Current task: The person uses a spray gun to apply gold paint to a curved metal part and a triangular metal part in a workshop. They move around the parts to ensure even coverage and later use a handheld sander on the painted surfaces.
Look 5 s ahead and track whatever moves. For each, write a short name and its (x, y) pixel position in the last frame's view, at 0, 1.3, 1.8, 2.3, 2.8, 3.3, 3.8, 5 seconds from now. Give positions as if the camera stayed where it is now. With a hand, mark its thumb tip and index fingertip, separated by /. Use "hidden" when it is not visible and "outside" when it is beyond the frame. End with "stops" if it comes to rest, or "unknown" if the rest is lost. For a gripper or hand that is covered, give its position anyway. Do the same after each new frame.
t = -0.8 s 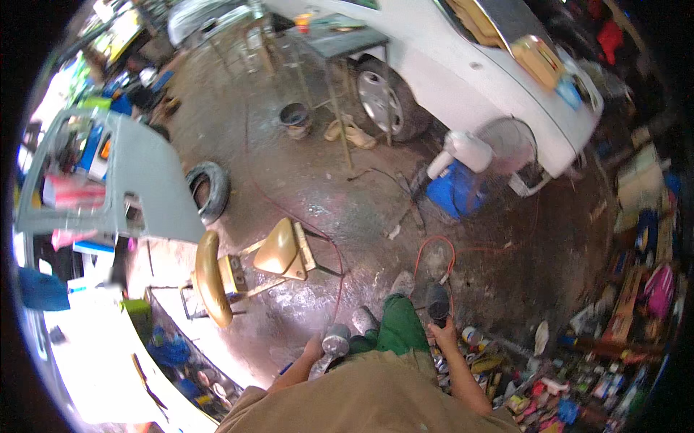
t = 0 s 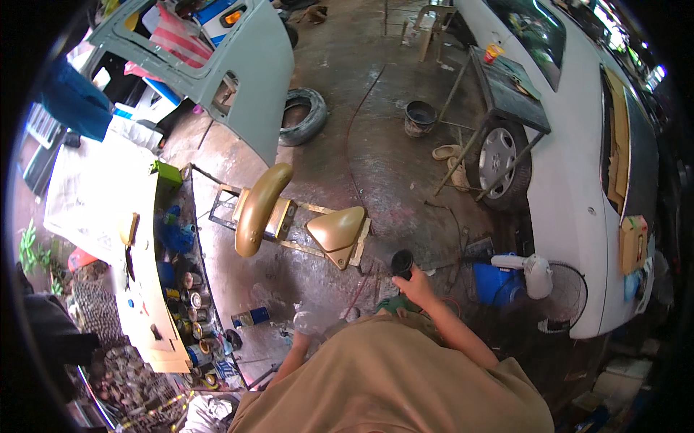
black heat gun: (402, 265) (328, 236) (279, 270) (254, 289) (259, 235) (231, 248) (246, 209) (334, 182)
paint spray gun with cup: (308, 323) (330, 329) (332, 323) (323, 321) (321, 321) (321, 321) (323, 323) (342, 339)
left hand: (318, 328)/(315, 319) (331, 336)/(319, 328) (331, 332)/(320, 326) (322, 331)/(315, 327) (321, 334)/(313, 329) (321, 333)/(313, 330) (323, 333)/(316, 331) (347, 342)/(330, 339)
right hand: (394, 277)/(399, 270) (341, 259)/(344, 253) (292, 289)/(293, 274) (268, 304)/(267, 288) (268, 258)/(275, 249) (241, 266)/(248, 259) (254, 224)/(258, 221) (346, 190)/(350, 193)

